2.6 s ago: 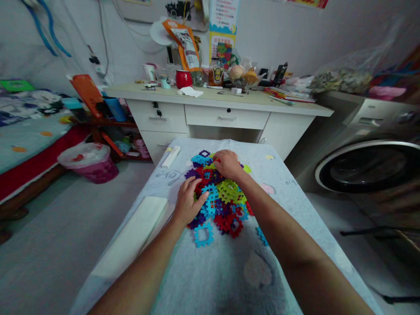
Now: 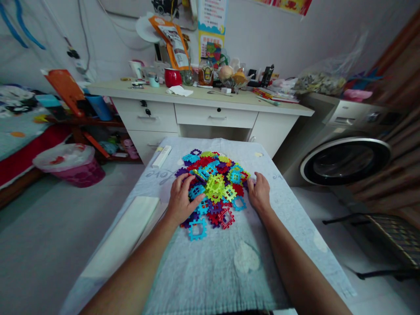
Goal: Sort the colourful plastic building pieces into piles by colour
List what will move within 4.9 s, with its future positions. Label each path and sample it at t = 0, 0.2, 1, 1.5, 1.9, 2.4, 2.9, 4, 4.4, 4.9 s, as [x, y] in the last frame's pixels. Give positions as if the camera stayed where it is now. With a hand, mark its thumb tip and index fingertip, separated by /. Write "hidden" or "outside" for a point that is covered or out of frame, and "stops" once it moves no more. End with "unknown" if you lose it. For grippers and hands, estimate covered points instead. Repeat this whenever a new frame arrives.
light blue open square piece: [197, 229] [197, 229] [197, 230] [202, 208] [204, 203] [200, 198] [188, 188] [193, 189] stops
left hand: [201, 194]/[195, 177] [203, 197]/[197, 176] [190, 250]/[194, 197] [205, 219]/[200, 182] [210, 215]/[203, 184] [204, 201]/[199, 181] [188, 186]/[192, 184] [187, 195]/[194, 179] [195, 197]/[197, 180] [195, 190]/[192, 179]
right hand: [249, 179]/[253, 173] [237, 184]/[241, 174] [236, 185]/[237, 178] [235, 186]/[236, 180] stops

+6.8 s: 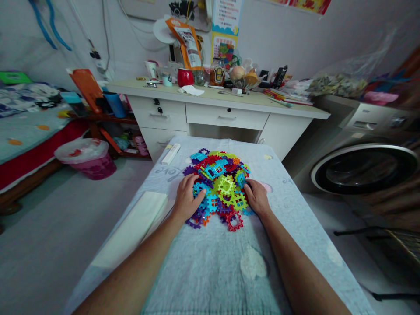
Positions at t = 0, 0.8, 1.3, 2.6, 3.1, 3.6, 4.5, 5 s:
light blue lattice piece: [240, 179] [240, 179] [240, 179] [240, 179] [240, 179] [240, 179] [240, 186] [249, 182]
right hand: [245, 185]/[243, 181] [243, 185]/[241, 182] [244, 186]/[241, 182] [245, 185]/[243, 180] [246, 187]/[242, 181] [245, 188]/[241, 185] [243, 189]/[243, 186] [253, 183]/[254, 185]

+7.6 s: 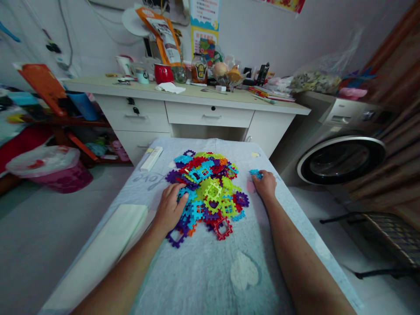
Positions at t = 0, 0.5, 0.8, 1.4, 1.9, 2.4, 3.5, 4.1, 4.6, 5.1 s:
light blue toothed piece: [233, 167] [233, 167] [235, 169] [253, 165] [259, 173] [257, 173] [253, 167] stops
right hand: [255, 176]/[259, 173] [248, 176]/[247, 171] [238, 180]/[232, 174] [255, 174]/[253, 166] [263, 176]/[264, 170] [257, 179]/[257, 175] [255, 179]/[251, 174] [252, 180]/[250, 175] [244, 179]/[240, 174] [245, 177]/[240, 176]

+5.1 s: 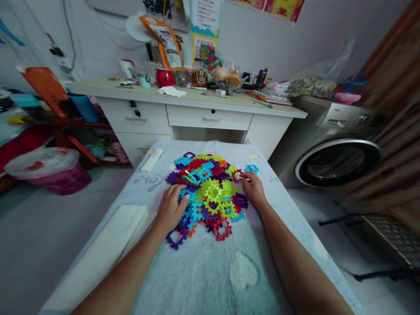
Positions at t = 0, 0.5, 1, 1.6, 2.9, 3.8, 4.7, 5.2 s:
red open square piece: [237, 176] [262, 183] [262, 187] stops
lime green square piece: hidden hidden hidden hidden [231, 172] [214, 159] [216, 158] [246, 152]
purple square piece: [241, 200] [241, 200] [241, 200] [243, 198] hidden [231, 197] stops
left hand: [187, 195]/[188, 188] [187, 195]/[188, 188] [187, 195]/[188, 188] [185, 193]/[184, 186] [179, 188]/[174, 181] [179, 172]/[177, 169] [175, 167]/[178, 169] [178, 169]/[179, 170]
right hand: [244, 179]/[239, 177] [266, 180]/[265, 180] [261, 190]/[262, 184] [242, 206]/[239, 193] [217, 190]/[215, 185] [215, 163]/[215, 161] [219, 164]/[222, 162] [247, 153]/[248, 154]

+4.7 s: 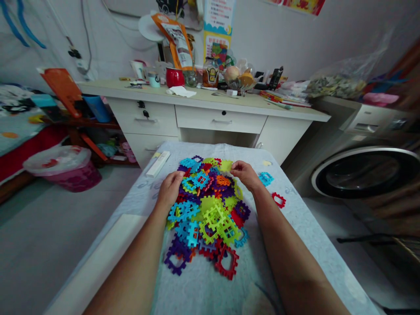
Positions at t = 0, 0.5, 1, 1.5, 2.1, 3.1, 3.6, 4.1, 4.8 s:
lime green square piece: [226, 165] [259, 158] stops
orange lattice piece: [224, 180] [224, 180] [224, 180] [225, 179] [227, 178] [284, 208] [292, 238] [295, 242] [295, 242]
right hand: [230, 172]/[233, 169] [260, 160]/[260, 160] unknown

